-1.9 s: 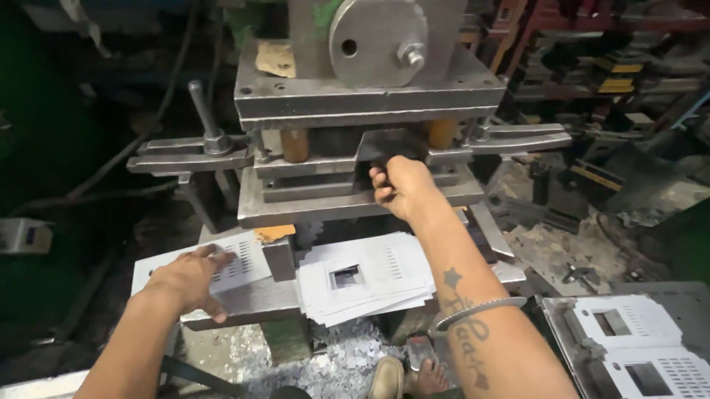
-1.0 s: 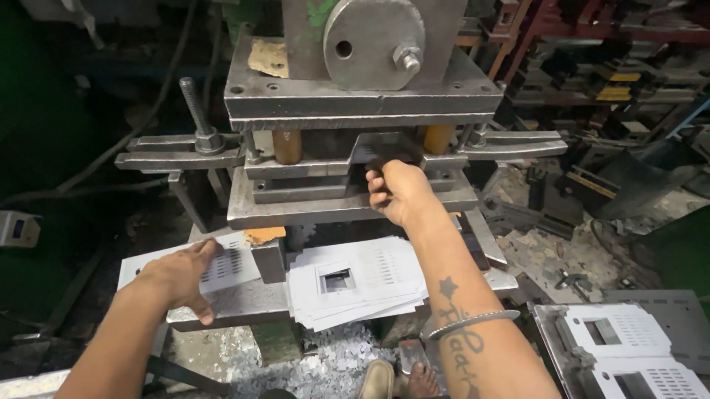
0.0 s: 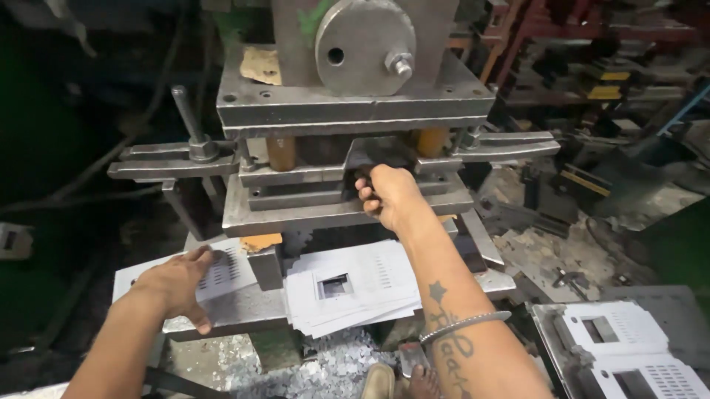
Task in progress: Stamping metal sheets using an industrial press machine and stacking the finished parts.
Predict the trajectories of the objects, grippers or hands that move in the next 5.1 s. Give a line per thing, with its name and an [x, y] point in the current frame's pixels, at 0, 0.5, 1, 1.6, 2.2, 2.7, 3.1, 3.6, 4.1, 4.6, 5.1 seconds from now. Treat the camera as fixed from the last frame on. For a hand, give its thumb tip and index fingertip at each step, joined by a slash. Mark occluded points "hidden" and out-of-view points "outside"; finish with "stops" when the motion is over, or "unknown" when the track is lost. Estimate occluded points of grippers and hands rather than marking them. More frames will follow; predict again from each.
slotted metal sheet: [372, 162] [370, 168] [349, 180] [353, 277] stops
slotted metal sheet: [191, 274] [191, 274] [191, 274] [176, 288] [231, 293] [350, 237] [355, 225] [359, 205] [361, 169] [370, 160] [373, 163]
left hand: [199, 333]/[210, 251] [192, 338]/[206, 245] [196, 337]/[203, 259] [201, 309]/[206, 271] [236, 325]/[248, 277] [228, 293]/[202, 241] [203, 330]/[215, 260] [201, 322]/[217, 259] [203, 321]/[217, 261] stops
right hand: [368, 174]/[363, 176] [371, 177]/[361, 175] [372, 188]/[368, 197] [378, 297]/[369, 316] [300, 314]/[279, 310] [404, 254]/[391, 260] [414, 230]/[403, 237] [422, 216]/[408, 224] [367, 194]/[355, 201] [375, 178]/[364, 176] [371, 178]/[361, 178]

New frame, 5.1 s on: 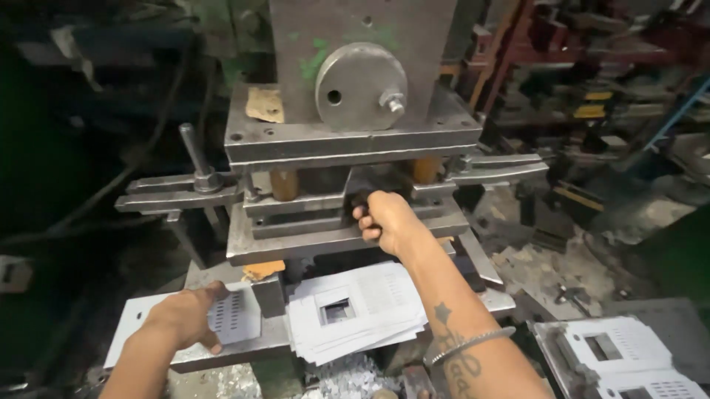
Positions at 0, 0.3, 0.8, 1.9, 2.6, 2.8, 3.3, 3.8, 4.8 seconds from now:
slotted metal sheet: [372, 186] [368, 182] [367, 184] [356, 303] stops
slotted metal sheet: [186, 321] [186, 321] [186, 321] [195, 317] [185, 325] [189, 323] [113, 330] [303, 269] [362, 184]
left hand: [210, 351]/[220, 289] [210, 351]/[220, 289] [210, 351]/[220, 287] [198, 335]/[151, 294] [84, 356]/[92, 370] [116, 367]/[112, 374] [40, 366]/[55, 361] [209, 304]/[226, 301] [190, 308]/[203, 310]
right hand: [370, 200]/[361, 200] [365, 202]/[356, 203] [364, 201]/[357, 203] [393, 330]/[385, 349] [376, 384]/[372, 398] [378, 377]/[372, 393] [386, 384]/[379, 395] [355, 335]/[342, 328] [365, 200]/[358, 190]

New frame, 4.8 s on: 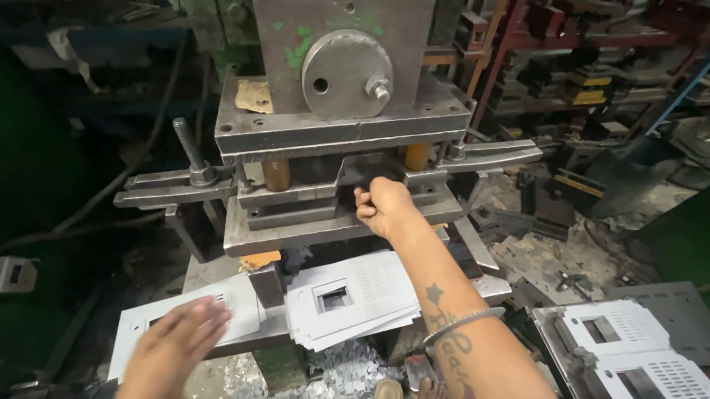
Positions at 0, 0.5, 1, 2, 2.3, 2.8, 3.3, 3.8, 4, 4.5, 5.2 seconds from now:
slotted metal sheet: [364, 177] [370, 180] [371, 181] [364, 298] [357, 297] stops
slotted metal sheet: [189, 316] [190, 321] [192, 316] [143, 325] [230, 276] [349, 212] [368, 182] stops
slotted metal sheet: hidden hidden hidden [237, 324] [237, 324] [237, 324] [237, 324] [208, 322] [201, 320] stops
left hand: [199, 300]/[211, 303] [132, 322]/[96, 327] [105, 353]/[95, 359] [57, 352]/[79, 349] [127, 329]/[139, 327] [280, 244]/[294, 243] [299, 268]/[315, 259] [176, 315]/[182, 309] [234, 331]/[206, 286] [249, 356]/[231, 294] [251, 353]/[230, 292]
right hand: [368, 194]/[361, 185] [363, 194]/[358, 194] [369, 195]/[360, 193] [387, 321]/[381, 337] [374, 339]/[365, 340] [371, 227]/[361, 235] [364, 196]/[359, 193] [374, 198]/[366, 197] stops

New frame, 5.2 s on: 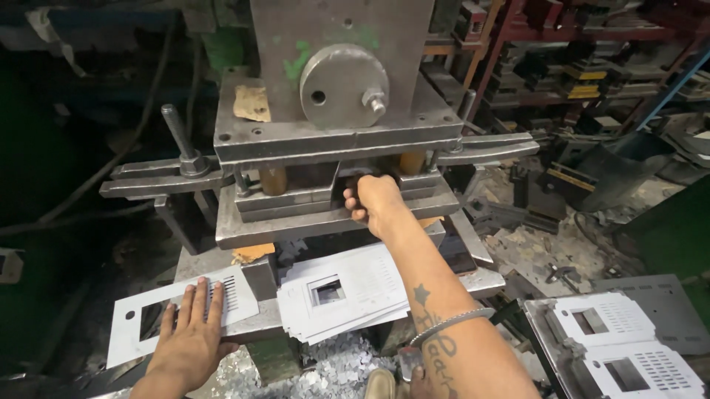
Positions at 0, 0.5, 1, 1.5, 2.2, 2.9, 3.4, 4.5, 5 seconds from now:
slotted metal sheet: [359, 173] [340, 195] [350, 280] [348, 289] stops
slotted metal sheet: [182, 314] [182, 314] [182, 314] [178, 313] [152, 320] [316, 273] [355, 186] [363, 172] [362, 171]
left hand: [238, 347]/[216, 286] [237, 349]/[216, 284] [236, 347]/[214, 284] [235, 350]/[214, 286] [206, 343]/[212, 292] [267, 343]/[244, 266] [243, 343]/[230, 295] [238, 342]/[228, 308] [237, 341]/[227, 315]
right hand: [362, 187]/[352, 186] [366, 203]/[364, 212] [380, 299]/[373, 313] [359, 334]/[355, 353] [317, 347]/[310, 353] [365, 278]/[352, 275] [394, 205]/[384, 211] [358, 190]/[349, 186] [355, 189]/[347, 187]

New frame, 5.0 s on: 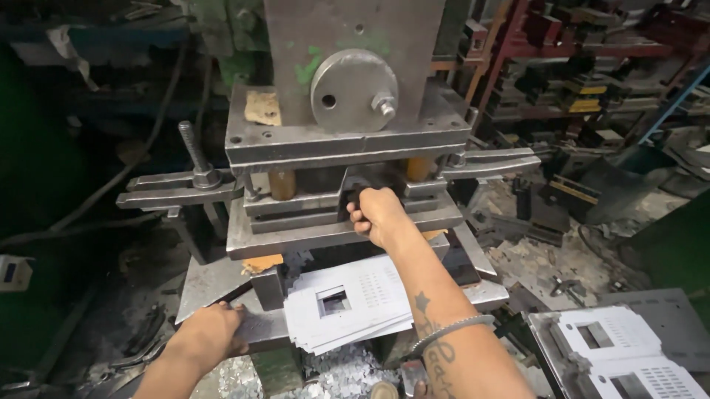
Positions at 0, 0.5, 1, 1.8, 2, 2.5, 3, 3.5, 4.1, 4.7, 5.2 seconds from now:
slotted metal sheet: [368, 183] [366, 185] [360, 288] [351, 298] hidden hidden hidden hidden hidden hidden hidden
left hand: [243, 348]/[234, 322] [243, 347]/[235, 320] [242, 344]/[233, 317] [292, 331]/[275, 321] [351, 355]/[339, 276] [335, 352]/[339, 256] [329, 343]/[339, 253] [325, 347]/[335, 254] stops
right hand: [361, 201]/[354, 199] [366, 194]/[359, 193] [390, 304]/[385, 314] [377, 366]/[378, 372] [374, 341]/[381, 298] [402, 331]/[362, 252] [400, 326]/[368, 246] [401, 325]/[364, 251] stops

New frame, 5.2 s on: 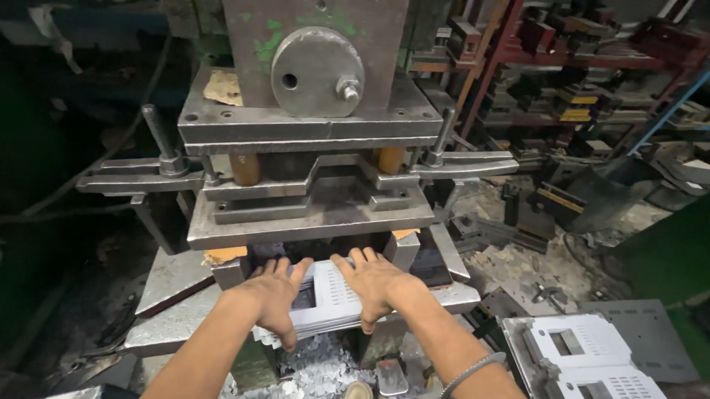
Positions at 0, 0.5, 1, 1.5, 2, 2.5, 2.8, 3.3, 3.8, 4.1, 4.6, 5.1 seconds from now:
stack of stamped metal sheets: [324, 297] [322, 298] [322, 298] [325, 299] [324, 301] [324, 299] [324, 296] [325, 295] [339, 340] [343, 338] [308, 279] [317, 281]
left hand: [287, 351]/[305, 256] [285, 350]/[305, 257] [287, 355]/[305, 255] [329, 267]/[300, 275] [330, 263]/[301, 276] [326, 255]/[303, 267] [321, 271]/[304, 274] [283, 289]/[284, 282] [304, 339]/[294, 338] [302, 348]/[300, 349] [276, 311]/[240, 275] [273, 297]/[255, 274]
right hand: [371, 331]/[336, 255] [371, 333]/[337, 254] [357, 343]/[341, 259] [347, 302]/[325, 305] [338, 290]/[307, 285] [343, 275]/[301, 267] [341, 292]/[304, 302] [343, 326]/[326, 339] [355, 323]/[342, 338] [355, 316]/[350, 331] [311, 283]/[326, 266] [347, 290]/[354, 253]

